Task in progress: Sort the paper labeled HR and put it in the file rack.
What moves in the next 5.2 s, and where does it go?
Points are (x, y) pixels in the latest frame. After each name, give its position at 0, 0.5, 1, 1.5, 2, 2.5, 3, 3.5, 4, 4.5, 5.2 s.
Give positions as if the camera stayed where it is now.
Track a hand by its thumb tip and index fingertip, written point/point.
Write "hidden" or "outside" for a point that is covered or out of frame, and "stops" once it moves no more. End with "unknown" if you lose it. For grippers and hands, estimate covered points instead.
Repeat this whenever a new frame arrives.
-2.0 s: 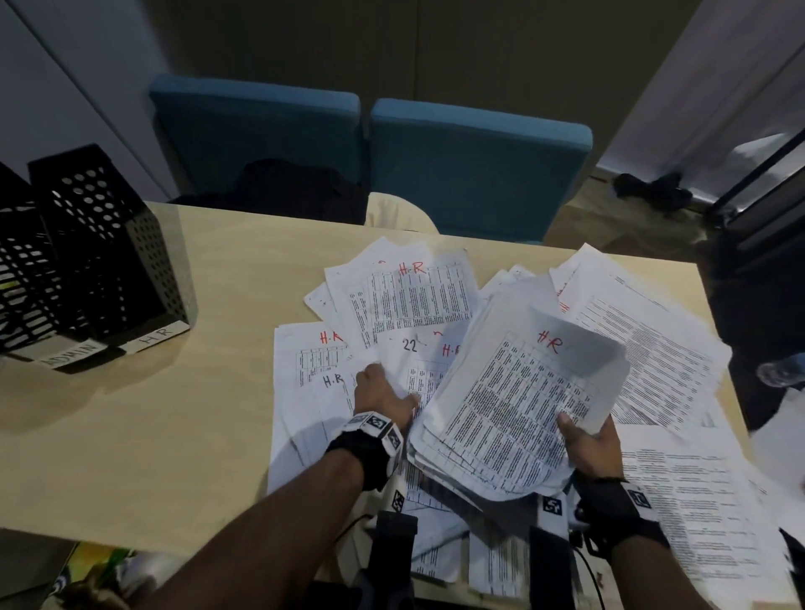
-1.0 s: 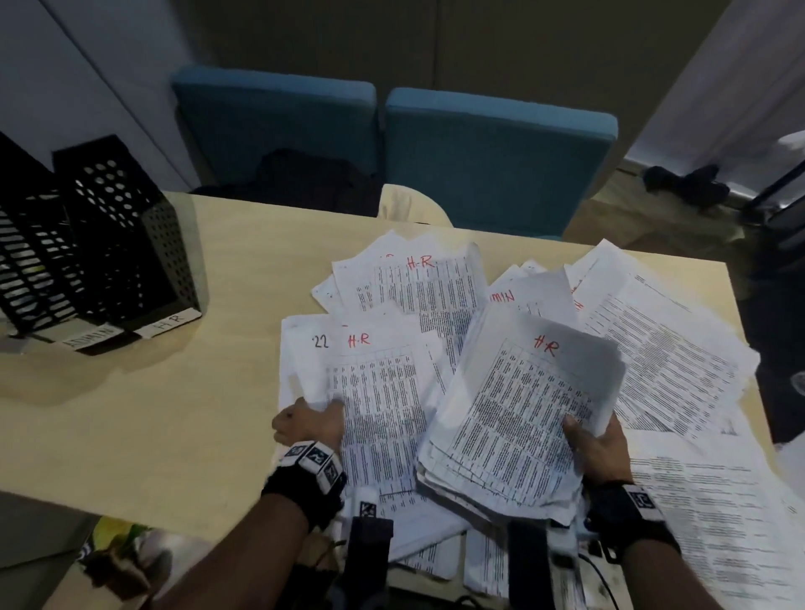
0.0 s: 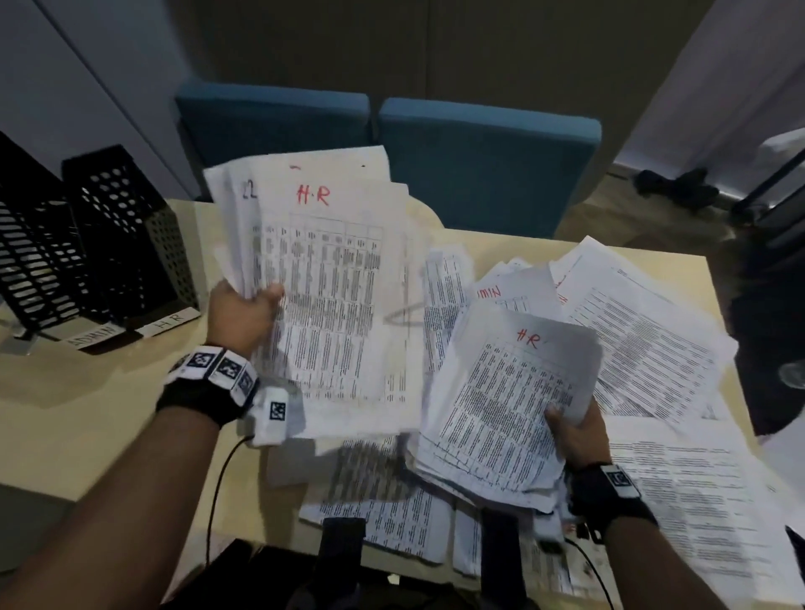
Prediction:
stack of HR papers: (506, 405) (514, 425) (495, 414) (492, 399) (465, 406) (389, 430) (394, 442) (396, 451) (395, 442) (377, 436) (374, 450)
HR sheets marked 22: (327, 296) (495, 411) (485, 395) (487, 387) hidden hidden hidden hidden hidden hidden hidden
left hand: (279, 283)/(260, 283) (458, 370)/(436, 343) (444, 360)/(429, 331) (454, 349)/(440, 309) (410, 311)/(395, 290) (348, 358)/(316, 315) (431, 354)/(421, 333) (464, 370)/(440, 320) (457, 341)/(442, 315) (379, 336)/(373, 334) (315, 416)/(299, 396)
right hand: (543, 401)/(556, 393) (583, 391)/(561, 406) (593, 377)/(552, 384) (537, 389)/(547, 381) (523, 397)/(520, 380) (435, 406)/(445, 396) (446, 399)/(453, 398) (422, 396)/(444, 388) (431, 416)/(449, 398) (438, 395)/(444, 406) (453, 406)/(451, 422)

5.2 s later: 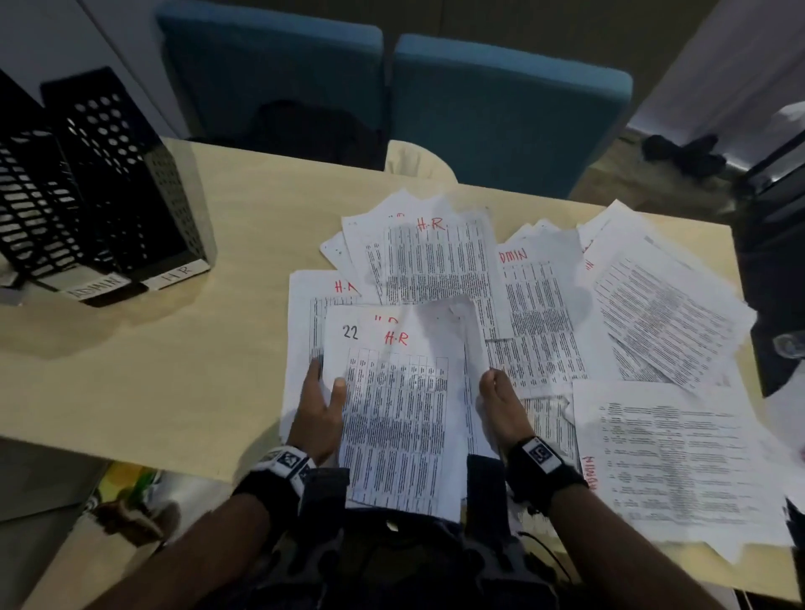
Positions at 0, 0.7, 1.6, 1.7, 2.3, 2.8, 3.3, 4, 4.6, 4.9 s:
stack of HR papers: (402, 409) (407, 406) (521, 326) (521, 327) (521, 324) (520, 325) (519, 324) (553, 375) (527, 328) (501, 345)
fanned sheets marked HR: (428, 267) (428, 267) (419, 259) (420, 258) (432, 248) (410, 247) (433, 235) (550, 257) (531, 316) hidden
left hand: (343, 375)/(321, 355) (354, 358)/(340, 350) (417, 289)/(354, 281) (418, 281)/(353, 285) (426, 270)/(410, 270) (387, 257)/(358, 276) (413, 244)/(398, 260) (480, 248)/(462, 186) (472, 297)/(469, 265) (447, 274)/(424, 265)
right hand: (484, 368)/(479, 384) (442, 387)/(456, 378) (558, 322)/(578, 321) (557, 323)/(576, 323) (557, 322)/(577, 319) (556, 323)/(577, 320) (556, 323)/(577, 320) (576, 317)/(575, 325) (566, 329)/(578, 322) (550, 349)/(555, 327)

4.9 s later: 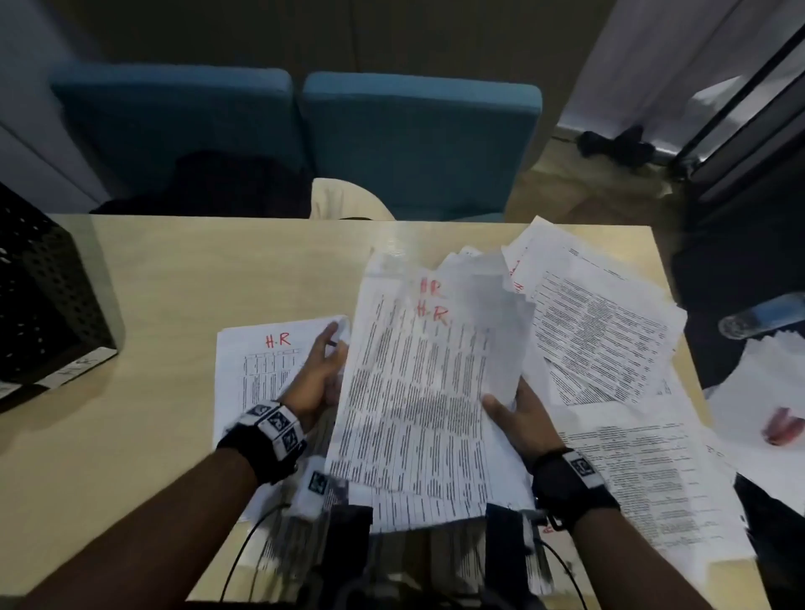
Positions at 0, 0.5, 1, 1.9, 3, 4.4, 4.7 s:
stack of HR papers: (428, 396) (376, 457) (373, 468) (390, 496) (370, 476) (364, 476) (396, 436)
printed sheets marked HR: (264, 384) (264, 384) (264, 384) (264, 384) (264, 384) (264, 384) (275, 413)
left hand: (354, 335)/(340, 320) (329, 448)/(301, 399) (385, 357)/(366, 316) (443, 381)/(426, 349) (316, 429)/(288, 407) (307, 366)/(312, 377) (297, 413)/(259, 396)
right hand: (479, 392)/(486, 363) (416, 442)/(430, 420) (414, 397)/(437, 389) (402, 426)/(423, 400) (407, 447)/(428, 430) (405, 436)/(420, 427) (450, 409)/(456, 394)

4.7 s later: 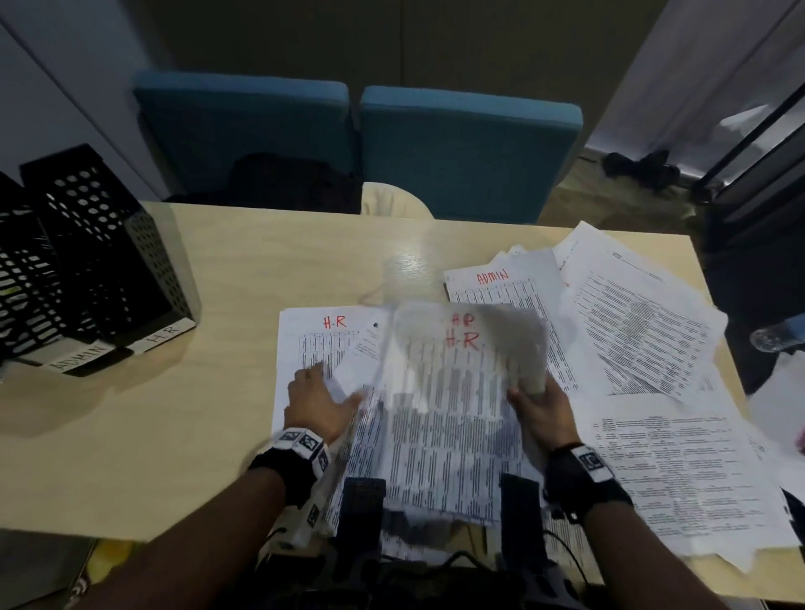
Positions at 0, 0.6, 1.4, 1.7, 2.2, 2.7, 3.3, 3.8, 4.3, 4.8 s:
stack of HR papers: (455, 413) (478, 406) (451, 415) (449, 417) (436, 412) (404, 447) (407, 446) (403, 447) (402, 462) (398, 457)
printed sheets marked HR: (333, 390) (349, 428) (349, 402) (290, 313) (419, 406) hidden hidden hidden hidden hidden
left hand: (362, 387)/(323, 372) (296, 393)/(292, 386) (329, 387)/(311, 376) (243, 309)/(233, 303) (380, 374)/(360, 354) (354, 419)/(344, 393) (379, 347)/(379, 315) (381, 357)/(382, 341) (470, 351)/(426, 308) (436, 328)/(422, 305)
right hand: (508, 388)/(513, 376) (533, 387)/(537, 375) (500, 396)/(507, 396) (501, 394)/(508, 397) (500, 389)/(493, 396) (457, 377)/(451, 378) (447, 400)/(448, 395) (443, 390)/(450, 392) (435, 389)/(440, 380) (422, 390)/(432, 391)

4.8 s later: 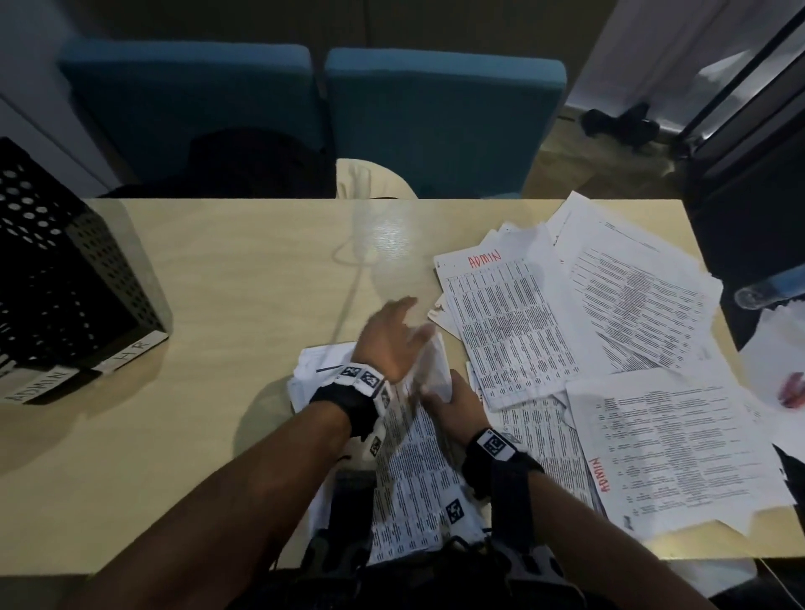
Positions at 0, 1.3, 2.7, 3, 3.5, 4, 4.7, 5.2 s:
stack of HR papers: (402, 459) (370, 388) (341, 344) (360, 356) (336, 322) (325, 328) (337, 321) (327, 324)
left hand: (431, 322)/(414, 297) (334, 362)/(318, 363) (288, 310)/(251, 288) (310, 314)/(292, 293) (289, 318)/(264, 309) (281, 327)/(226, 311) (297, 340)/(273, 311) (284, 347)/(271, 342)
right hand: (421, 387)/(431, 385) (403, 359)/(420, 340) (418, 288)/(447, 276) (427, 283)/(441, 288) (417, 269)/(427, 263) (370, 312)/(377, 289) (380, 312)/(397, 290) (363, 308)/(379, 300)

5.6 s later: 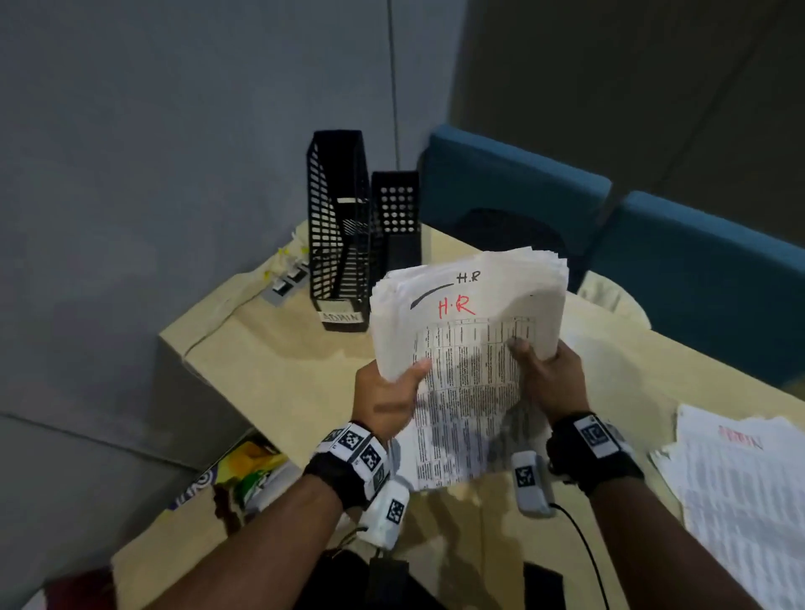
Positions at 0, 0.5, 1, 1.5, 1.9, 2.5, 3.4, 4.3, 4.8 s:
stack of HR papers: (468, 365) (316, 248) (273, 144) (372, 169) (342, 160) (402, 207) (384, 218) (407, 203) (423, 223)
left hand: (428, 356)/(421, 359) (280, 262)/(266, 266) (249, 176)/(245, 179) (339, 197)/(342, 215) (323, 192)/(329, 222) (385, 231)/(377, 225) (389, 243)/(336, 224) (400, 237)/(388, 214) (441, 292)/(424, 243)
right hand: (514, 340)/(516, 345) (441, 323)/(450, 300) (429, 333)/(427, 324) (435, 325)/(440, 305) (409, 317)/(411, 288) (424, 330)/(410, 301) (426, 336)/(414, 302) (429, 340)/(415, 313) (443, 349)/(428, 312)

